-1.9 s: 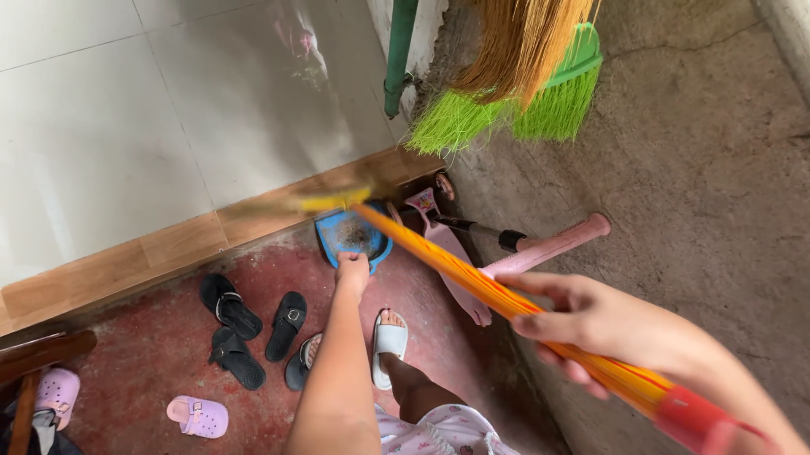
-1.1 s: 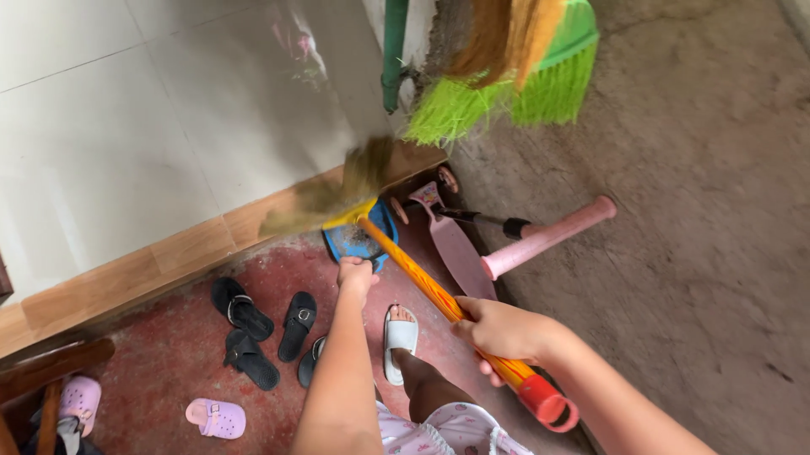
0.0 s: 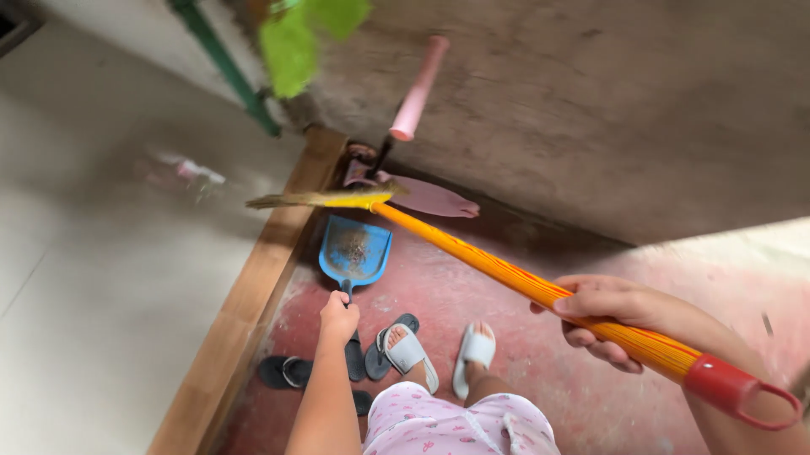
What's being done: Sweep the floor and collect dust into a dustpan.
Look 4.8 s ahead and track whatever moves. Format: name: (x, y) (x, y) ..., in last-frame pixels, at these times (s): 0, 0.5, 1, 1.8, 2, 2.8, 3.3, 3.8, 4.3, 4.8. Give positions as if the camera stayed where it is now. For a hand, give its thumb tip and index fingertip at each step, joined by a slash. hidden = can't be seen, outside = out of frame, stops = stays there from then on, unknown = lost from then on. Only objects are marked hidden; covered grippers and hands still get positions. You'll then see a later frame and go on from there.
grass broom with orange handle: (462, 252) (712, 452) outside outside outside outside outside outside outside outside
blue long-handled dustpan: (354, 250) (443, 252) (544, 326) outside outside outside outside outside outside outside
left hand: (353, 304)/(346, 300) (449, 332)/(445, 324) (611, 443)/(613, 439) outside outside outside outside outside outside outside
right hand: (559, 300)/(543, 311) outside outside outside outside outside outside outside outside outside

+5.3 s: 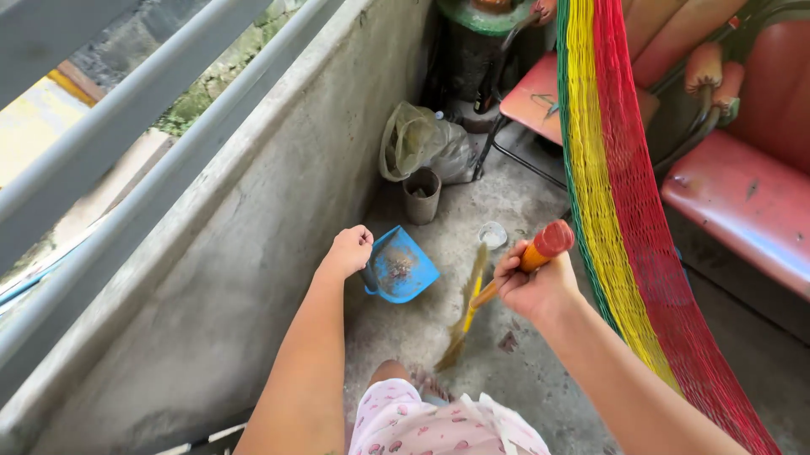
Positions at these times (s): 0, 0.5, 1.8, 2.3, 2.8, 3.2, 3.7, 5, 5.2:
grass broom with orange handle: (496, 286) (462, 162) (405, 126) (418, 198) (365, 346) outside outside hidden hidden
blue long-handled dustpan: (399, 265) (395, 255) (385, 236) stops
left hand: (364, 247)/(368, 247) (368, 184)/(372, 184) (404, 180)/(410, 157) (432, 191)/(427, 202) (322, 320)/(338, 345) outside outside unknown
right hand: (539, 236)/(528, 244) (477, 140)/(468, 145) (399, 118)/(401, 123) (434, 201)/(429, 209) (452, 327)/(420, 291) outside outside unknown

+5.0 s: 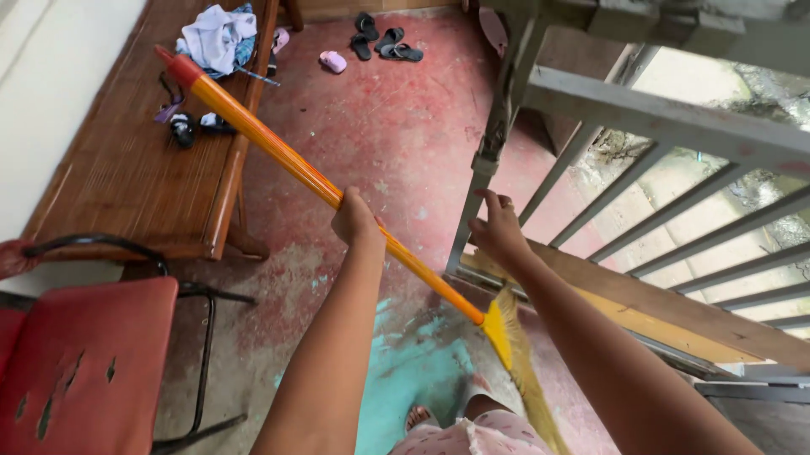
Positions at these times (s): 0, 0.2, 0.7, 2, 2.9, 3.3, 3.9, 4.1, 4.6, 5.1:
grass broom with orange handle: (377, 234) (386, 200) (423, 143) (501, 55) outside outside outside outside outside outside
gray barred metal gate: (645, 190) (646, 160) (657, 123) (787, 169) (787, 169) (787, 169) outside outside outside outside
metal slide bolt with handle: (557, 15) (557, 15) (557, 15) (557, 15) (557, 15) (557, 15) (557, 15) outside outside outside
left hand: (353, 186)/(363, 201) (363, 146)/(372, 164) (408, 98)/(413, 113) (516, 30)/(508, 35) outside outside outside outside outside outside
right hand: (473, 221)/(477, 192) (474, 175)/(476, 149) (475, 141)/(488, 114) (526, 108)/(537, 105) outside outside outside outside outside outside

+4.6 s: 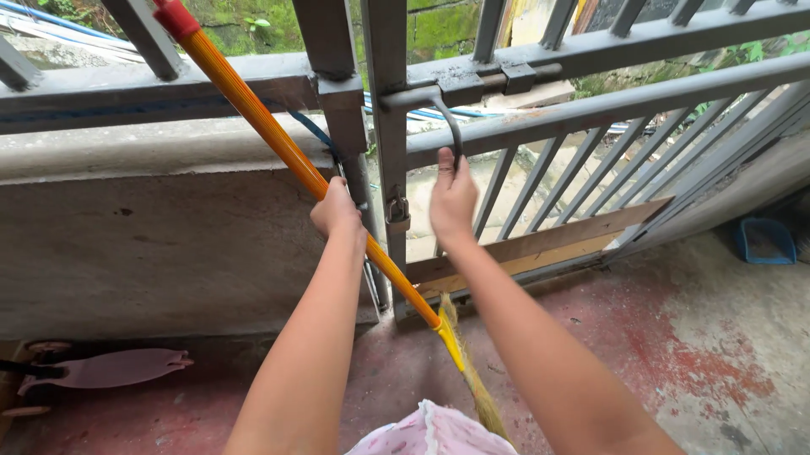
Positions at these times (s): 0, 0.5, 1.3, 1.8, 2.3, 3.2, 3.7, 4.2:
grass broom with orange handle: (359, 234) (364, 226) (355, 224) (337, 247) (334, 279) (177, 391) (32, 452) outside
gray barred metal gate: (551, 158) (547, 151) (545, 148) (529, 155) (512, 187) stops
metal slide bolt with handle: (437, 96) (429, 82) (380, 85) (382, 87) (386, 88) hidden hidden hidden
left hand: (341, 176)/(349, 192) (342, 170)/(348, 185) (333, 169)/(339, 183) (313, 198)/(320, 211) (301, 234)/(308, 247) (129, 365)/(140, 383) outside outside
right hand: (437, 153)/(427, 170) (426, 141)/(428, 159) (376, 158)/(386, 163) (397, 186)/(389, 163) (395, 312)/(388, 278) (290, 391)/(290, 371) outside/(176, 426) (36, 422)/(55, 395)

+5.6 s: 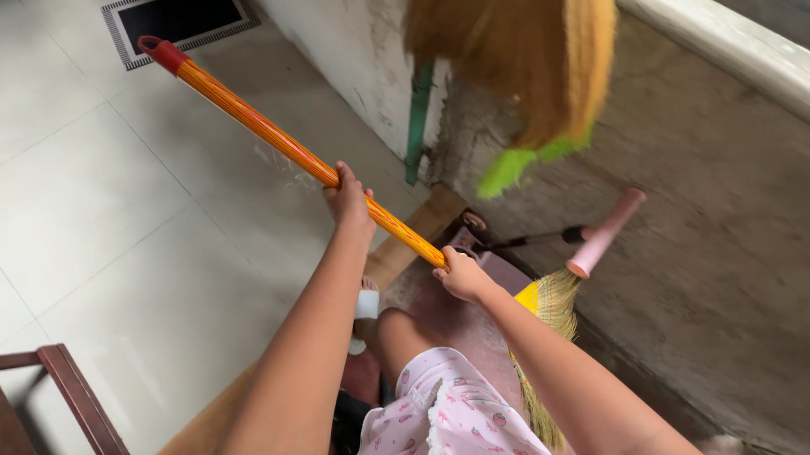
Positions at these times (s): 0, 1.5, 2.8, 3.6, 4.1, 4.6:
grass broom with orange handle: (376, 212) outside (197, 2) outside (321, 149) (270, 107)
left hand: (339, 162)/(345, 170) outside outside outside (195, 9)/outside (214, 44)/(250, 33)
right hand: (433, 270)/(442, 259) outside (195, 8)/(196, 12) outside (317, 169)/(311, 174) (230, 133)/(232, 143)

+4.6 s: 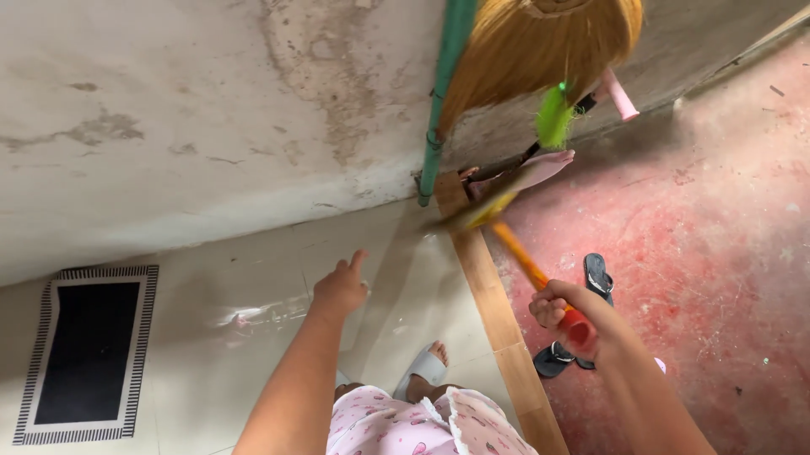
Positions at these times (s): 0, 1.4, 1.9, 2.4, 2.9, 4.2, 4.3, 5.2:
grass broom with orange handle: (516, 252) (398, 297) (541, 264) (548, 249) (389, 263) (366, 166) (372, 158) (396, 137)
left hand: (363, 286)/(363, 250) (391, 290)/(402, 251) (411, 290)/(418, 250) (409, 274)/(418, 228) (393, 275)/(400, 246) (385, 161)/(377, 148) (385, 150)/(372, 129) (374, 139)/(358, 127)
right hand: (540, 291)/(541, 294) (440, 297)/(431, 308) (570, 275)/(568, 279) (495, 257)/(496, 264) (415, 242)/(409, 260) (367, 139)/(375, 132) (374, 137)/(379, 131) (408, 112)/(405, 99)

